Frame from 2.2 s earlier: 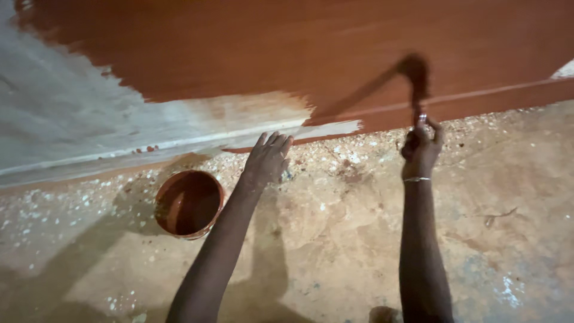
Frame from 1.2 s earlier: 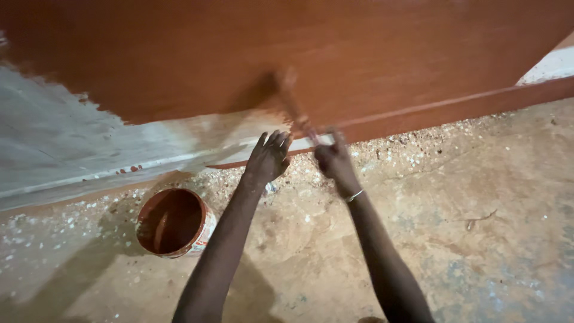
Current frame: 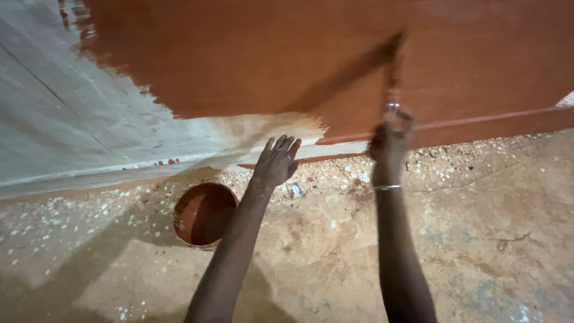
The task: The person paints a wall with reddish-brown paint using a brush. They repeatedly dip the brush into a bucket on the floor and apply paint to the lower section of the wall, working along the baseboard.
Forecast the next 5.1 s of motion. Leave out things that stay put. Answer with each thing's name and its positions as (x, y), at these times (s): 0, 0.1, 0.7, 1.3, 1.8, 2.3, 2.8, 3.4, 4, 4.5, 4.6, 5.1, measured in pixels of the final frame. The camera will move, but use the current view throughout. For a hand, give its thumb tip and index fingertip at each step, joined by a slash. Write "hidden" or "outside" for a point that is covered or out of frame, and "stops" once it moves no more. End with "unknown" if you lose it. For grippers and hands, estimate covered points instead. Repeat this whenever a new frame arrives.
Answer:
paintbrush with red handle: (392, 88) (329, 95) (372, 74) (474, 69) (474, 69) (370, 112) (415, 84) (508, 94) (507, 122) (388, 134) (433, 129) (325, 156)
left hand: (296, 163)/(297, 140) (298, 161)/(299, 140) (297, 150)/(295, 121) (310, 153)/(309, 130) (338, 153)/(339, 131) (351, 153)/(355, 130) (359, 149)/(361, 128) (366, 153)/(369, 131) (361, 162)/(365, 143) (339, 177)/(342, 159) (335, 176)/(340, 156) (302, 192)/(305, 176)
right hand: (382, 120)/(390, 114) (334, 130)/(340, 117) (364, 106)/(373, 98) (457, 95)/(463, 95) (469, 104)/(474, 96) (403, 143)/(397, 124) (430, 116)/(429, 109) (497, 116)/(499, 115) (489, 138)/(492, 139) (404, 162)/(404, 151) (431, 153)/(435, 147) (348, 174)/(347, 163)

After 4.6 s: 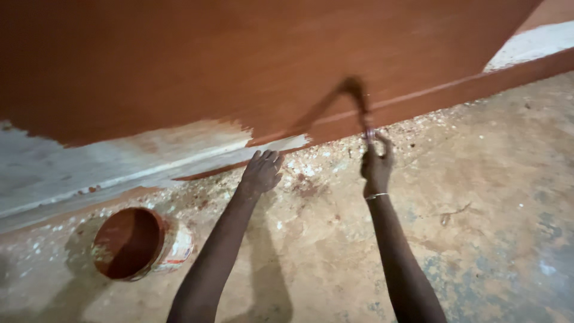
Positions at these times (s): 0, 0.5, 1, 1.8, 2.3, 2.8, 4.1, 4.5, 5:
paintbrush with red handle: (364, 117) (258, 160) (245, 141) (221, 162) (173, 201) (127, 235) (169, 205) (174, 225) (214, 191)
left hand: (280, 176)/(282, 154) (246, 198)/(248, 181) (233, 202)/(233, 181) (218, 204)/(217, 183) (82, 221)/(71, 210) (84, 210)/(84, 211) (89, 208)/(97, 213) (92, 200)/(100, 202) (110, 154)/(125, 162)
right hand: (365, 142)/(369, 135) (285, 176)/(283, 163) (267, 167)/(267, 160) (246, 180)/(242, 173) (204, 208)/(205, 197) (127, 238)/(136, 228) (194, 202)/(193, 193) (191, 212)/(193, 228) (235, 189)/(246, 197)

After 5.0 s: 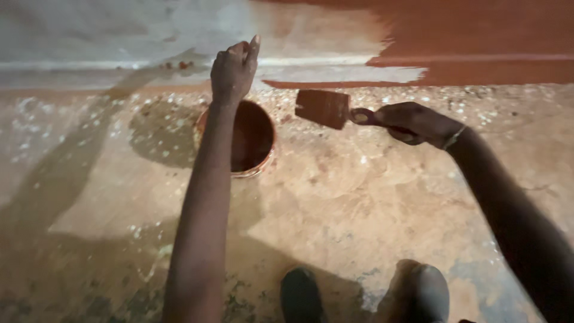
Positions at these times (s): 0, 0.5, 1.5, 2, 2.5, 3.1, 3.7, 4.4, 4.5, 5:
paintbrush with red handle: (348, 112) (409, 112) (350, 98) (372, 93) (404, 97) (408, 95) (402, 90) (365, 77) (330, 82) (359, 71)
left hand: (255, 40)/(253, 57) (338, 77)/(331, 71) (306, 105)/(303, 94) (306, 107)/(305, 96) (308, 101)/(308, 86) (308, 110)/(310, 88) (309, 110)/(311, 87) (307, 112)/(307, 91) stops
right hand: (380, 114)/(379, 127) (403, 141)/(406, 136) (359, 129)/(360, 122) (370, 123)/(374, 119) (386, 118)/(390, 116) (390, 116)/(392, 113) (385, 114)/(389, 110) (363, 113)/(366, 107) (346, 115)/(348, 107) (358, 110)/(362, 104)

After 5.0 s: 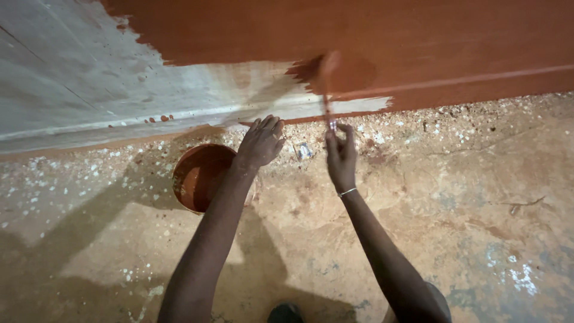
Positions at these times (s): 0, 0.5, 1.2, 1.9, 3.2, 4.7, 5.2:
paintbrush with red handle: (326, 99) (398, 108) (389, 117) (329, 124) (311, 133) (421, 107) (333, 110)
left hand: (283, 142)/(280, 120) (285, 141)/(283, 122) (296, 146)/(297, 130) (288, 147)/(287, 138) (285, 148)/(284, 136) (318, 138)/(325, 118) (307, 151)/(312, 129)
right hand: (330, 136)/(334, 129) (381, 130)/(386, 126) (381, 143)/(387, 136) (340, 146)/(342, 140) (332, 151)/(333, 144) (409, 134)/(414, 128) (351, 141)/(353, 127)

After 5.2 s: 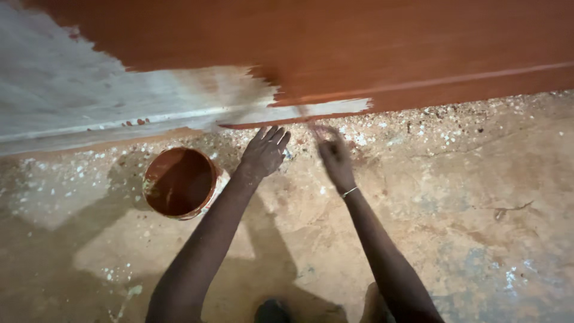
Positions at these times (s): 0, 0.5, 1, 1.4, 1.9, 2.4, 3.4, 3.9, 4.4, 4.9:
paintbrush with red handle: (303, 113) (258, 119) (254, 106) (358, 95) (350, 92) (330, 120) (440, 110) (438, 112) (394, 106) (353, 121)
left hand: (281, 154)/(287, 132) (276, 152)/(276, 130) (273, 155)/(276, 137) (274, 150)/(273, 130) (281, 149)/(280, 130) (320, 160)/(323, 140) (356, 148)/(344, 126) (344, 141)/(333, 121) (356, 140)/(350, 119) (364, 142)/(357, 122)
right hand: (321, 144)/(324, 130) (285, 143)/(289, 130) (273, 137)/(277, 127) (339, 128)/(348, 120) (352, 126)/(357, 111) (357, 142)/(358, 130) (426, 133)/(429, 131) (433, 135)/(437, 128) (408, 136)/(409, 123) (384, 140)/(386, 124)

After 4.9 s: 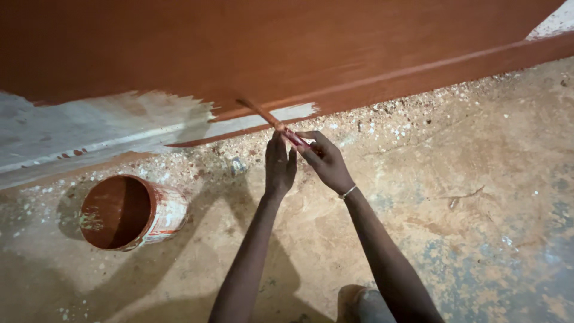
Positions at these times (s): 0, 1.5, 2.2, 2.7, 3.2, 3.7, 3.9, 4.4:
paintbrush with red handle: (278, 126) (274, 90) (384, 79) (335, 100) (355, 100) (357, 102) (326, 127) (321, 119)
left hand: (294, 145)/(283, 126) (267, 148)/(256, 130) (295, 128)/(285, 106) (310, 132)/(301, 112) (316, 134)/(309, 113) (321, 138)/(312, 118) (301, 139)/(291, 124) (297, 143)/(285, 126)
right hand: (311, 142)/(312, 127) (276, 130)/(282, 116) (375, 110)/(382, 102) (350, 131)/(352, 117) (371, 127)/(373, 117) (367, 131)/(370, 125) (347, 144)/(348, 134) (337, 144)/(338, 138)

